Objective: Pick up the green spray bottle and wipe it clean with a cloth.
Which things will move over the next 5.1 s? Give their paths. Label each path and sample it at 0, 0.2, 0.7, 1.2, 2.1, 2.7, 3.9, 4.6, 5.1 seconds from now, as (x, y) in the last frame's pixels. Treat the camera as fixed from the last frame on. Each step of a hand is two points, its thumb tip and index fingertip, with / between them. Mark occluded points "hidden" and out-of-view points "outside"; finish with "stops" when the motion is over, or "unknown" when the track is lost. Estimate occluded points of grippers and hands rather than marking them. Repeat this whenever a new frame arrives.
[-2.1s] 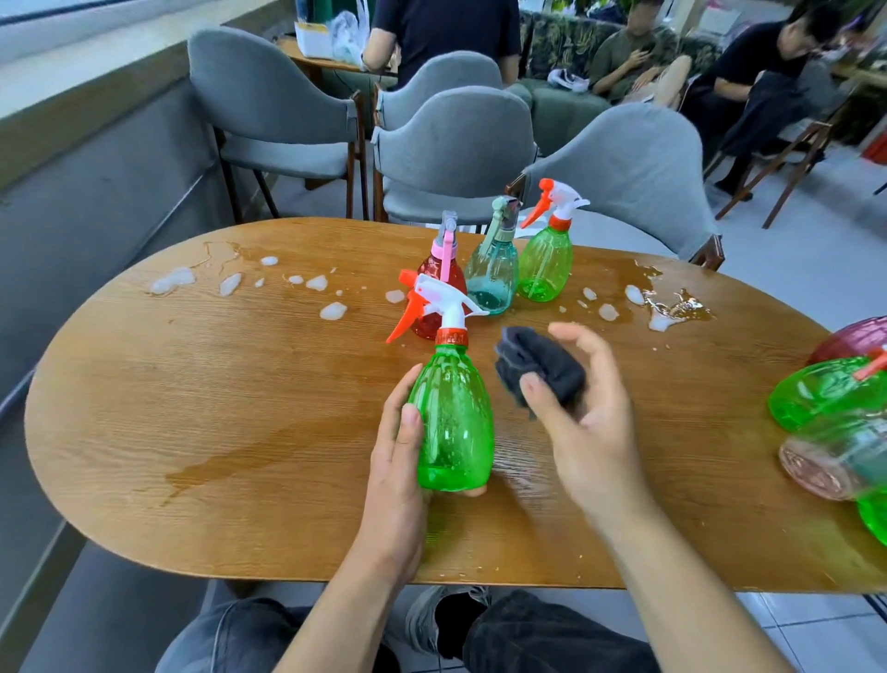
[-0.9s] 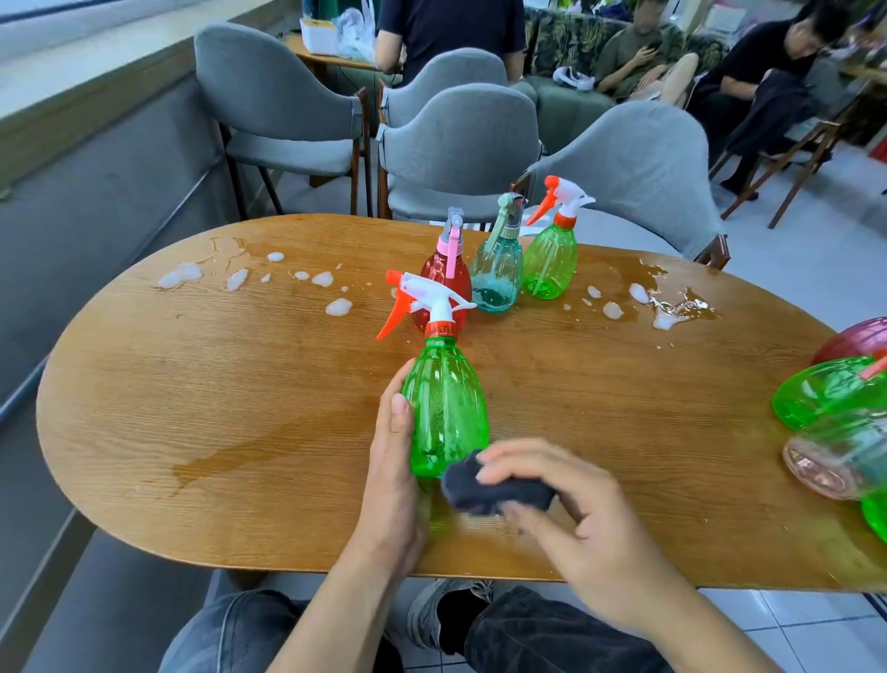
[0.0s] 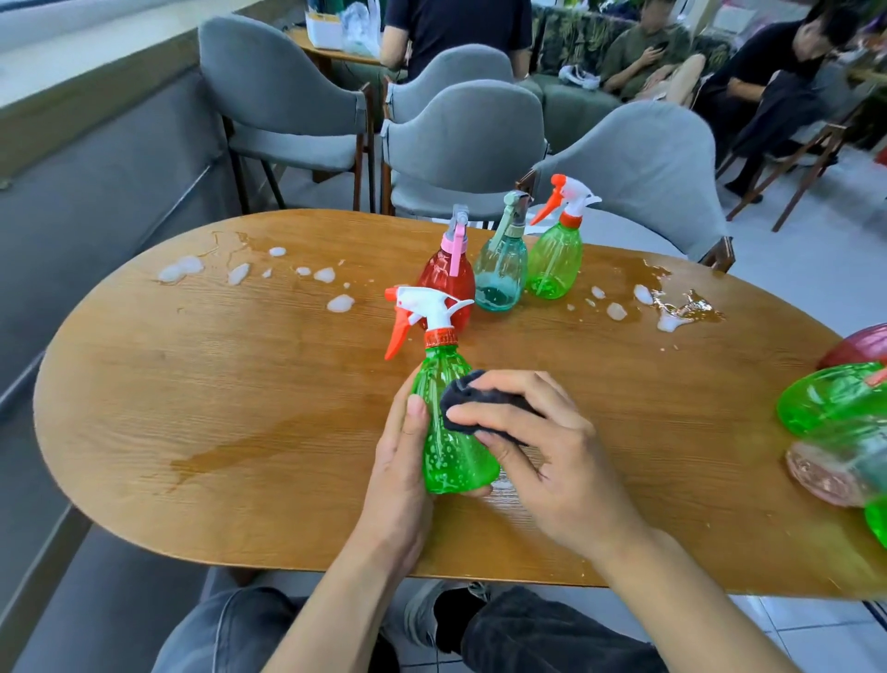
green spray bottle with white and orange trigger: (443, 400) (448, 395) (465, 404) (449, 388) (452, 385) (459, 396) (459, 390) (462, 418) (458, 396)
dark gray cloth: (485, 407) (489, 445) (516, 363) (466, 485) (470, 508) (537, 409) (491, 429) (471, 390) (523, 482)
left hand: (422, 392)/(440, 373) (427, 394)/(439, 376) (428, 398)/(448, 367) (426, 393)/(434, 360) (414, 386)/(427, 359) (446, 410)/(445, 374) (437, 398)/(441, 357) (427, 392)/(440, 355) (434, 389)/(435, 355)
right hand: (482, 422)/(456, 405) (488, 464)/(462, 452) (499, 375)/(495, 336) (466, 504)/(440, 485) (464, 524)/(440, 504) (513, 428)/(539, 387) (493, 438)/(462, 408) (479, 403)/(447, 375) (514, 476)/(484, 446)

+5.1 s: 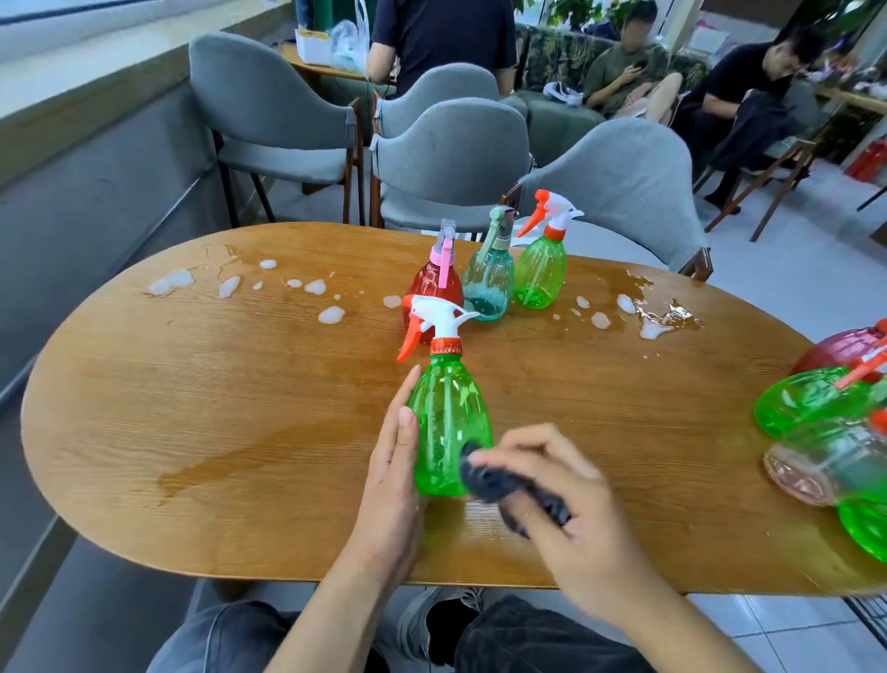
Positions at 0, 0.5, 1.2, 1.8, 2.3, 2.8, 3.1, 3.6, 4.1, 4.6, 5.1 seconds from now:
green spray bottle with white and orange trigger: (448, 405) (448, 403) (454, 404) (449, 407) (467, 420) (469, 408) (470, 413) (461, 415) (460, 410) (455, 419) (468, 413)
dark gray cloth: (510, 487) (534, 388) (457, 518) (482, 431) (494, 370) (466, 497) (556, 461) (510, 371) (473, 482) (472, 382) (479, 485)
left hand: (424, 398)/(425, 365) (405, 406)/(432, 372) (432, 405)/(440, 374) (423, 406)/(435, 369) (433, 405)/(442, 370) (449, 420)/(457, 380) (466, 424)/(436, 366) (443, 412)/(440, 369) (433, 411)/(441, 372) (425, 401)/(431, 366) (447, 412)/(453, 376)
right hand: (502, 481)/(473, 453) (518, 384)/(517, 345) (467, 518)/(432, 502) (482, 437)/(454, 412) (498, 372)/(474, 342) (485, 514)/(441, 498) (545, 449)/(536, 419) (511, 375)/(490, 337) (483, 492)/(447, 473) (475, 389)/(447, 358) (489, 497)/(452, 478)

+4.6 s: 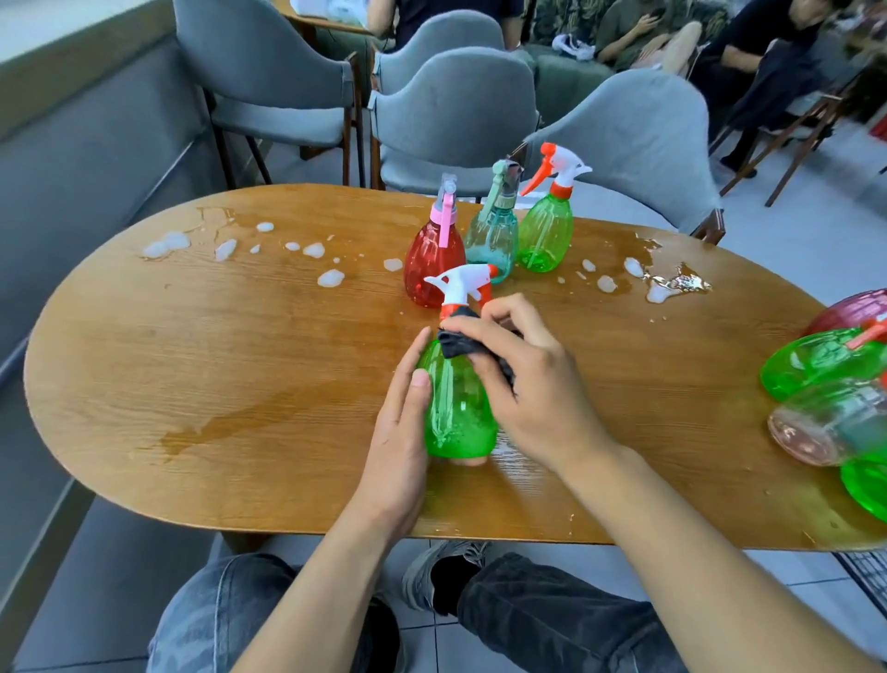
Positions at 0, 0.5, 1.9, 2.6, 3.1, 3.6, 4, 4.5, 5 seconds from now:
green spray bottle with white and orange trigger: (457, 377) (470, 372) (455, 365) (456, 366) (445, 363) (450, 364) (453, 381) (456, 369) (440, 359)
dark gray cloth: (474, 340) (481, 442) (482, 458) (462, 422) (542, 432) (520, 356) (487, 362) (524, 358) (506, 459)
left hand: (427, 359)/(432, 325) (449, 370)/(455, 335) (432, 363)/(434, 325) (394, 366)/(440, 340) (481, 394)/(430, 332) (440, 376)/(429, 329) (437, 374)/(434, 331) (435, 370)/(435, 330) (422, 365)/(425, 328)
right hand: (477, 348)/(449, 316) (491, 454)/(454, 435) (490, 467)/(457, 436) (476, 435)/(441, 410) (537, 430)/(526, 393) (524, 365)/(514, 323) (492, 371)/(468, 339) (530, 368)/(511, 329) (512, 468)/(491, 440)

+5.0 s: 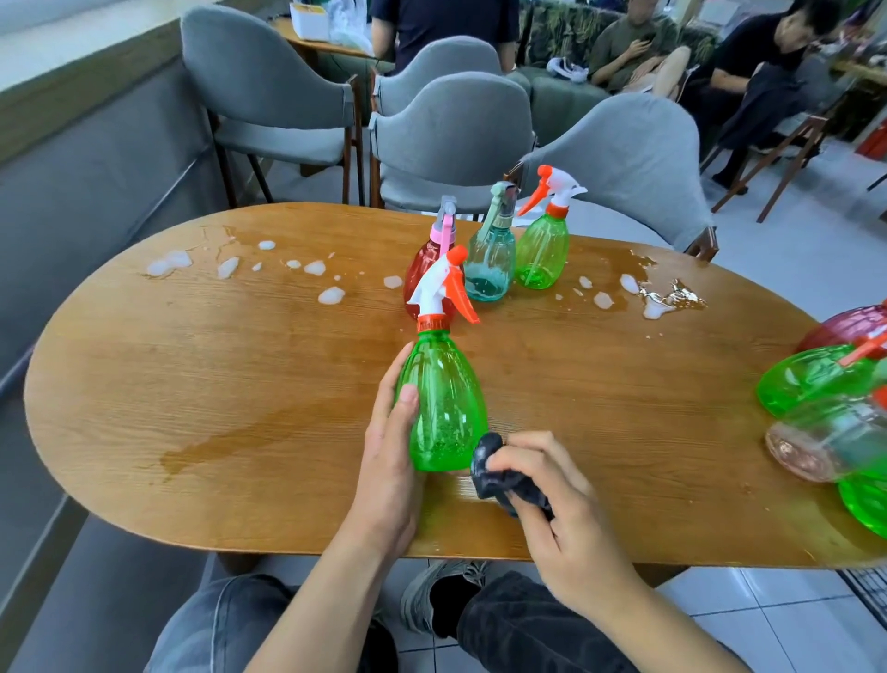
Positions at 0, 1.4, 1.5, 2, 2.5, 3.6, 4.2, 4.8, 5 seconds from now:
green spray bottle with white and orange trigger: (439, 377) (448, 380) (447, 375) (454, 386) stops
dark gray cloth: (506, 477) (504, 473) (522, 449) (535, 345) (514, 300) (490, 294) (503, 301) (491, 314) (531, 284)
left hand: (422, 384)/(424, 347) (443, 391)/(428, 347) (459, 404)/(429, 354) (490, 430)/(436, 360) (493, 438)/(441, 356) (497, 440)/(446, 356) (497, 437)/(439, 355) (491, 433)/(435, 353) (492, 432)/(435, 352)
right hand: (511, 486)/(490, 458) (525, 481)/(483, 468) (528, 457)/(498, 432) (524, 332)/(513, 298) (516, 282)/(511, 255) (502, 278)/(487, 260) (518, 286)/(503, 271) (500, 303)/(485, 288) (544, 268)/(530, 252)

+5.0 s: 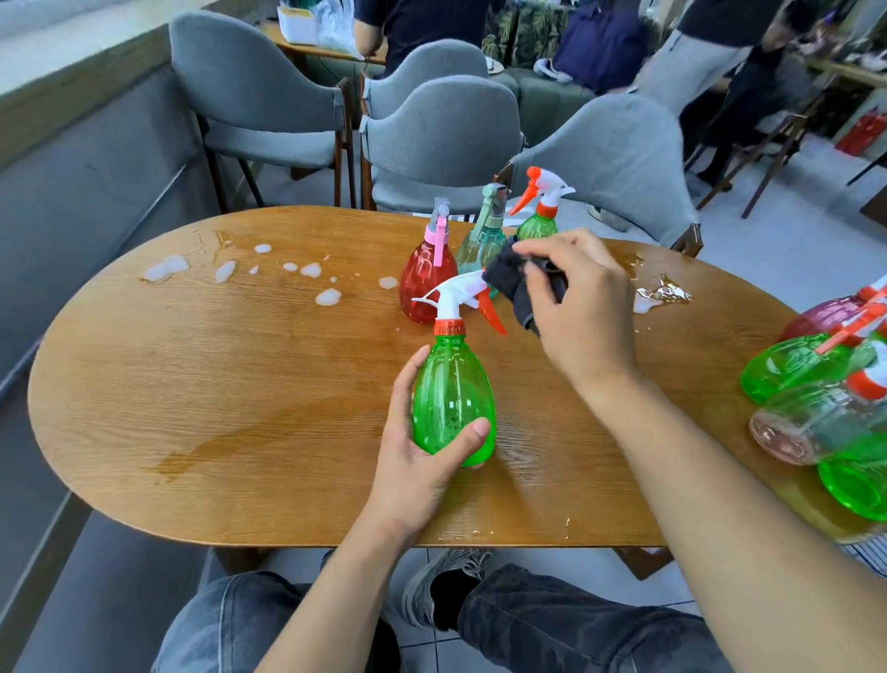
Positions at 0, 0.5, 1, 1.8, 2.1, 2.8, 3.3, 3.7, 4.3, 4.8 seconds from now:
dark gray cloth: (523, 282) (499, 298) (503, 322) (535, 437) (533, 437) (533, 439) (497, 337) (490, 335) (473, 283) (423, 291)
left hand: (488, 424)/(431, 348) (489, 425)/(434, 349) (488, 424)/(432, 349) (481, 413)/(446, 373) (468, 405)/(436, 370) (457, 407)/(440, 373) (494, 429)/(450, 360) (491, 426)/(451, 360) (479, 418)/(443, 356) (483, 421)/(448, 355)
right hand: (534, 266)/(521, 250) (514, 287)/(500, 274) (519, 316)/(505, 302) (542, 414)/(539, 400) (540, 415)/(539, 401) (539, 419)/(538, 403) (507, 322)/(489, 306) (527, 336)/(490, 332) (479, 275)/(460, 264) (429, 286)/(412, 286)

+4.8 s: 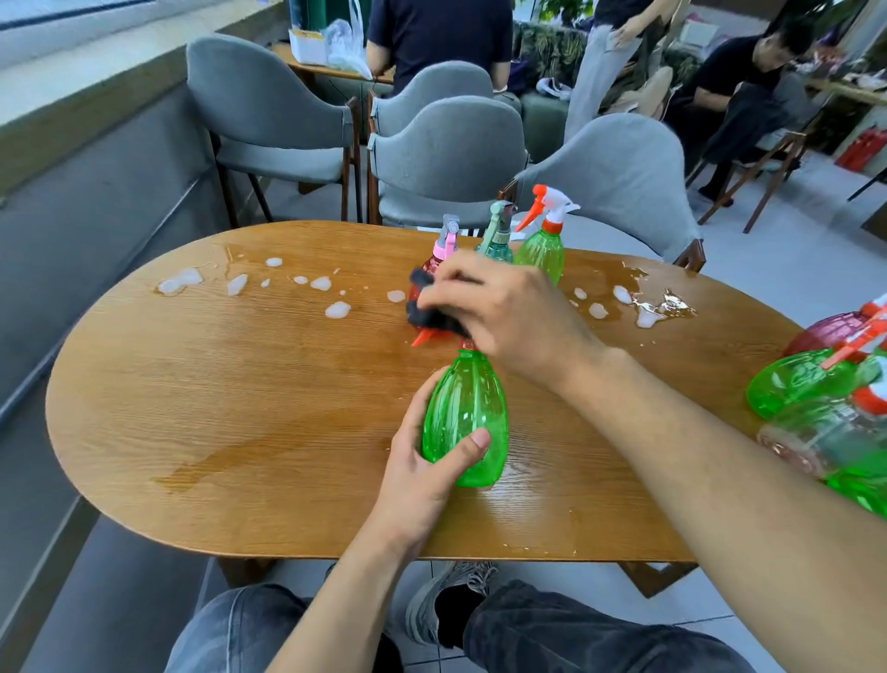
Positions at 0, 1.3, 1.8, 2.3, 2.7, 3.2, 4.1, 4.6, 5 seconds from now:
green spray bottle with white and orange trigger: (466, 398) (477, 403) (469, 390) (523, 395) (524, 389) (540, 425) (571, 430) (567, 383) (590, 376)
dark gray cloth: (435, 305) (496, 261) (548, 317) (562, 360) (592, 388) (576, 403) (605, 401) (663, 371) (658, 404)
left hand: (493, 433)/(458, 368) (500, 444)/(466, 373) (492, 424)/(453, 365) (545, 425)/(486, 323) (578, 437)/(513, 346) (599, 466)/(550, 362) (621, 475)/(578, 365) (608, 440)/(556, 340) (612, 372)/(580, 327)
right hand: (440, 301)/(424, 301) (504, 244)/(490, 232) (562, 301)/(548, 295) (560, 342)/(551, 306) (590, 354)/(569, 326) (570, 392)/(543, 362) (600, 386)/(572, 363) (653, 352)/(652, 324) (647, 372)/(642, 352)

